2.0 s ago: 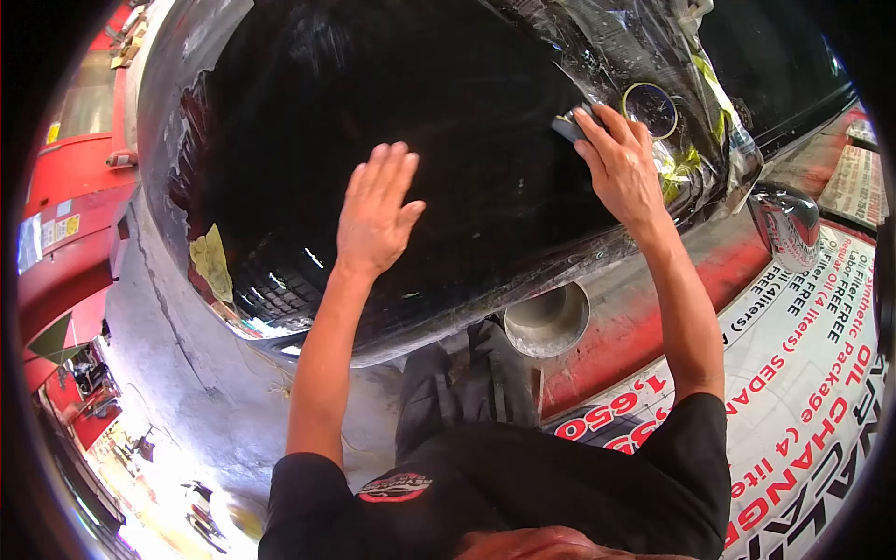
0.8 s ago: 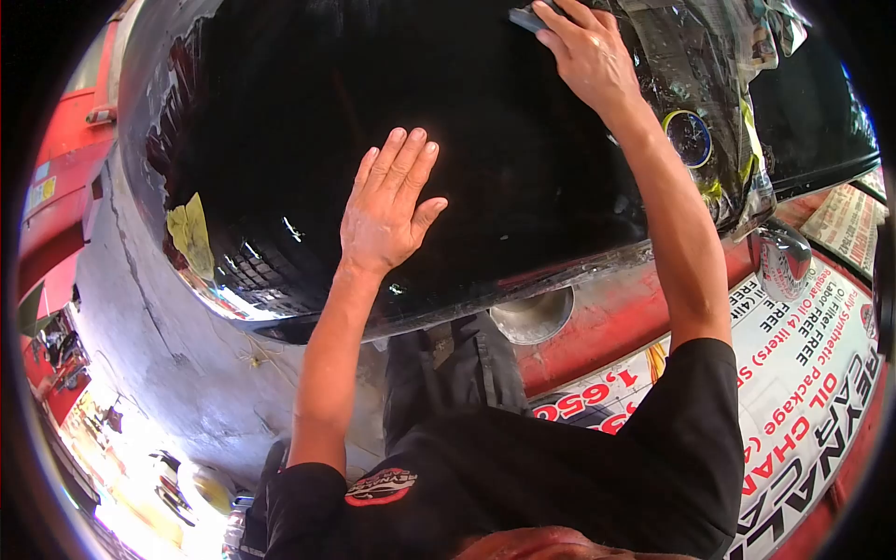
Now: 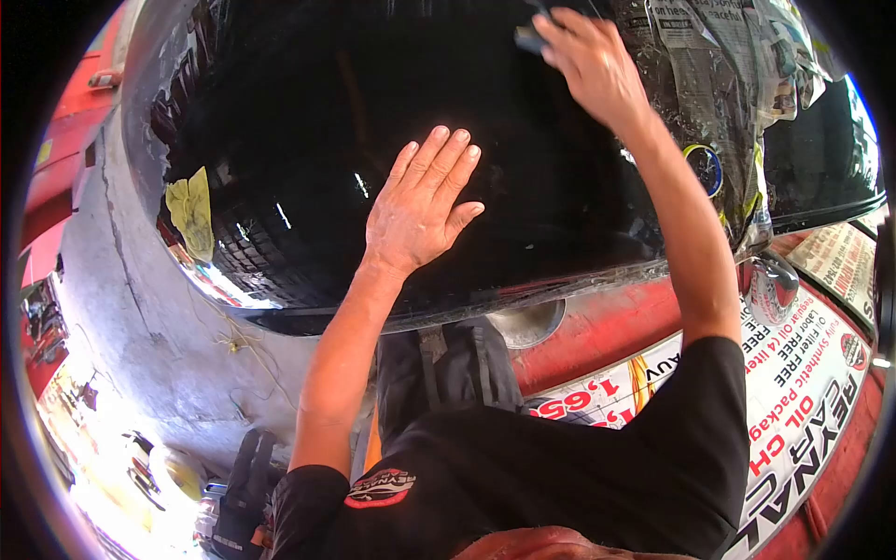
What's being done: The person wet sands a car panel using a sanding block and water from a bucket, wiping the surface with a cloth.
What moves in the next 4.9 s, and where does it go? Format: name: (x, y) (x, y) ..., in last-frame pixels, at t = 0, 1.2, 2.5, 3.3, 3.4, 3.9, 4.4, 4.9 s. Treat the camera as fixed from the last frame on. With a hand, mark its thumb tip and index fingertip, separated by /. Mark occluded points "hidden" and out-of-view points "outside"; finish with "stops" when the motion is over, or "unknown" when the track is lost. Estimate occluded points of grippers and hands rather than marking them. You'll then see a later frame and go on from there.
grey sandpaper sheet: (531, 38) (592, 187) (241, 227) (502, 268) (527, 280) (551, 347) (552, 338) (510, 296)
green sanding block: hidden hidden (366, 168) (471, 252) (516, 294) (542, 285) stops
left hand: (484, 204)/(476, 150) (480, 191)/(448, 126) (205, 240)/(182, 224) (471, 274)/(490, 265) (505, 276)/(519, 270) (539, 352)/(553, 337) (565, 341)/(576, 329) (484, 243)/(477, 170)
right hand: (551, 49)/(538, 25) (599, 205)/(600, 169) (245, 244)/(247, 207) (495, 331)/(552, 269) (537, 358)/(579, 301) (530, 337)/(554, 313) (556, 344)/(554, 325) (513, 298)/(513, 292)

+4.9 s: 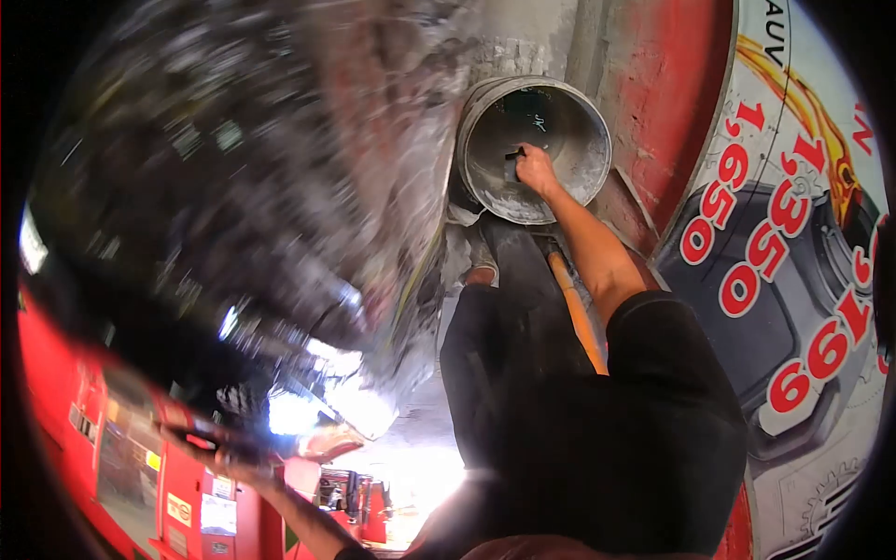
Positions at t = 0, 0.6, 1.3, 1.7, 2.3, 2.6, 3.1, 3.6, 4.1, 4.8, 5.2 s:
grey sandpaper sheet: (514, 157) (495, 148) (170, 467) (66, 424) (59, 347) (48, 339) (52, 338) hidden (66, 359) (76, 364) (60, 357)
left hand: (212, 458)/(161, 428) (210, 405)/(156, 373) (205, 469)/(148, 437) (108, 408)/(91, 412) (231, 461)/(216, 454) stops
right hand: (519, 156)/(514, 147) (492, 156)/(492, 154) (138, 504)/(128, 437) unknown

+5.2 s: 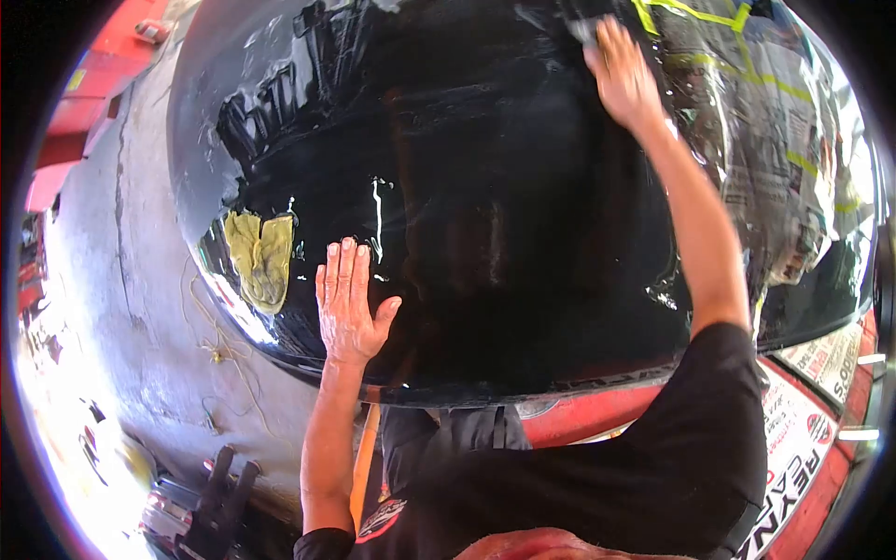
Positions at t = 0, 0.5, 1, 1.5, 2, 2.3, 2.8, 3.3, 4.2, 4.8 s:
grey sandpaper sheet: (587, 32) (493, 38) (381, 68) (368, 92) (457, 111) (331, 126) (303, 148) (279, 169) (300, 124) (353, 94)
yellow-green cloth: (260, 258) (260, 258) (260, 258) (260, 258) (260, 258) (260, 258) (257, 236) (231, 255) stops
left hand: (398, 296)/(360, 248) (401, 295)/(362, 246) (400, 297)/(362, 247) (398, 296)/(362, 248) (400, 301)/(360, 250) (355, 297)/(317, 256) (264, 252)/(249, 231) (234, 263)/(221, 249) stops
right hand: (590, 56)/(602, 26) (596, 28)/(607, 18) (382, 81)/(410, 39) (373, 110)/(394, 64) (470, 129)/(467, 88) (347, 143)/(339, 107) (271, 150)/(272, 117) (294, 175)/(276, 146) (312, 139)/(307, 110) (369, 110)/(358, 78)

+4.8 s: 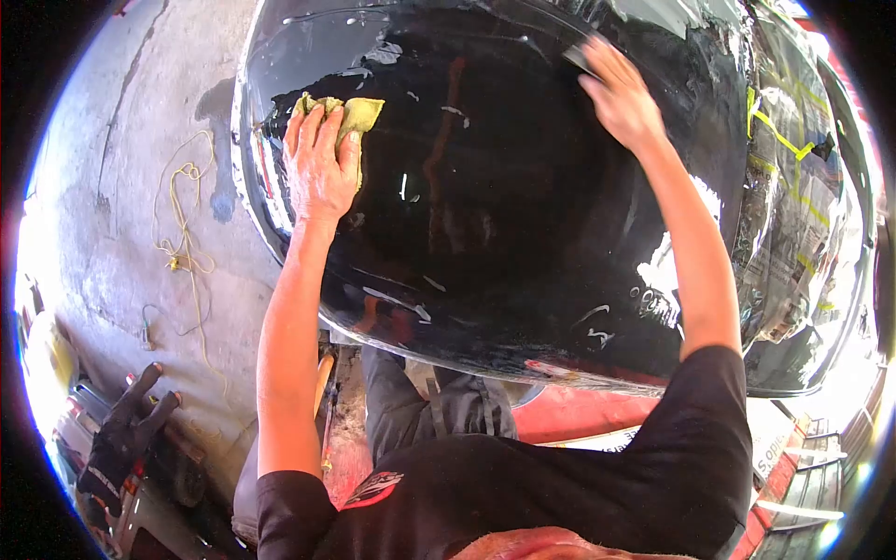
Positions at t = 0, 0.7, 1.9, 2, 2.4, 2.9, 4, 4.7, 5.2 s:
grey sandpaper sheet: (578, 57) (620, 102) (499, 27) outside (465, 129) (565, 175) (591, 190) (589, 202) (588, 209)
green sanding block: hidden hidden hidden hidden hidden hidden hidden (496, 340) (503, 360)
yellow-green cloth: (344, 120) (343, 119) (342, 118) (346, 115) (338, 117) (489, 220) (485, 199) stops
left hand: (350, 132)/(338, 108) (351, 135)/(338, 109) (351, 139)/(335, 111) (350, 138)/(335, 110) (348, 140)/(333, 112) (513, 216)/(505, 175) (593, 202)/(600, 172) (571, 176)/(570, 133) (587, 214)/(604, 193)
right hand: (587, 79)/(589, 49) (615, 119)/(622, 84) (501, 47)/(515, 18) outside (452, 161)/(474, 125) (566, 199)/(558, 179) (600, 414)/(597, 407) (494, 334)/(498, 344) (500, 387)/(502, 386)

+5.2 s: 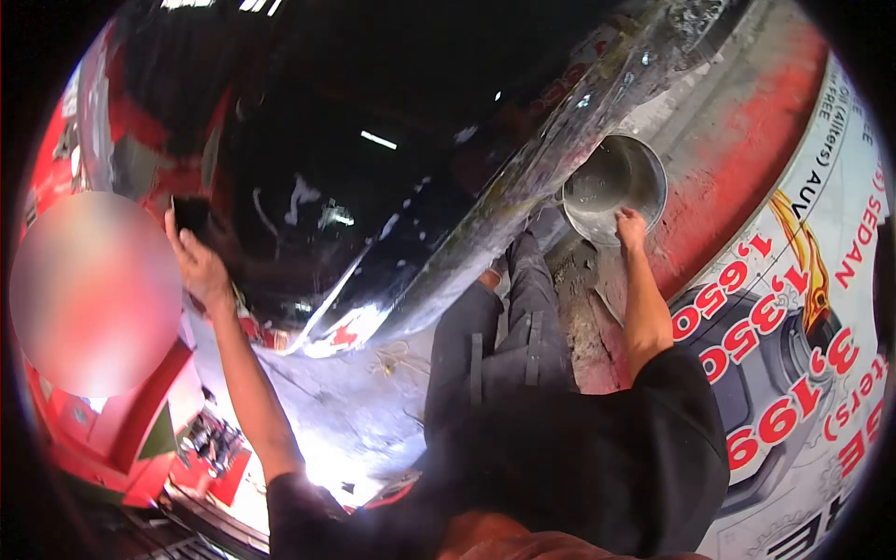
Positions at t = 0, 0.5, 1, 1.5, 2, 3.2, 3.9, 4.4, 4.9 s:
grey sandpaper sheet: (188, 216) (196, 204) (166, 213) (139, 285) (185, 315) (155, 264) (143, 226) (136, 199) (136, 189)
green sanding block: (584, 185) (596, 210) (614, 248) (154, 307) (194, 327) (164, 260) (153, 225) (147, 200) (146, 189)
yellow-green cloth: (209, 282) (209, 282) (209, 282) (209, 282) (209, 282) (189, 63) (192, 65) stops
left hand: (183, 230)/(171, 210) (189, 225)/(175, 210) (178, 231)/(164, 216) (147, 299)/(146, 269) (195, 342)/(199, 313) (172, 257)/(153, 255) (132, 192)/(123, 187) (155, 205)/(141, 198) (153, 193)/(137, 184)
right hand: (617, 212)/(623, 206) (574, 176)/(586, 168) (612, 243)/(610, 219) (146, 298)/(123, 271) (192, 322)/(162, 286) (159, 83)/(153, 56) stops

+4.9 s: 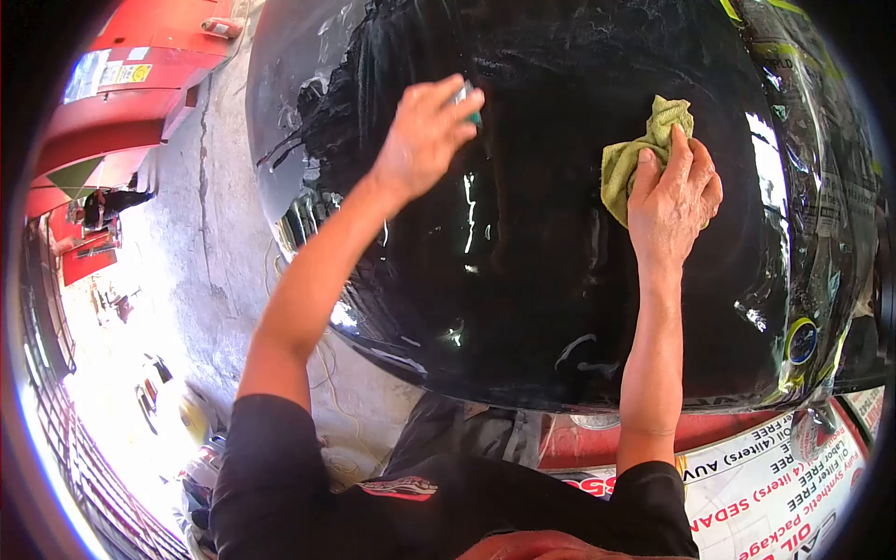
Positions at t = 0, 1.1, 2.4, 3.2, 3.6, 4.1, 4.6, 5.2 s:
grey sandpaper sheet: (463, 92) (519, 11) hidden (607, 0) (580, 23) (541, 60) (568, 40) hidden
green sanding block: (473, 116) (525, 33) hidden (611, 17) (585, 35) (548, 64) (571, 62) outside
yellow-green cloth: (641, 160) (646, 155) (650, 154) (652, 150) (656, 153) (749, 212) (757, 213) (757, 213)
left hand: (469, 127)/(479, 99) (519, 47)/(533, 22) outside (603, 5)/outside outside (543, 75)/(550, 45) (561, 72)/(576, 45) outside
right hand: (648, 151)/(673, 128) (646, 155)/(676, 130) (647, 157)/(678, 132) (645, 156)/(677, 132) (648, 156)/(682, 134) (762, 219)/(778, 206) (747, 206)/(791, 197) (744, 206)/(787, 193)

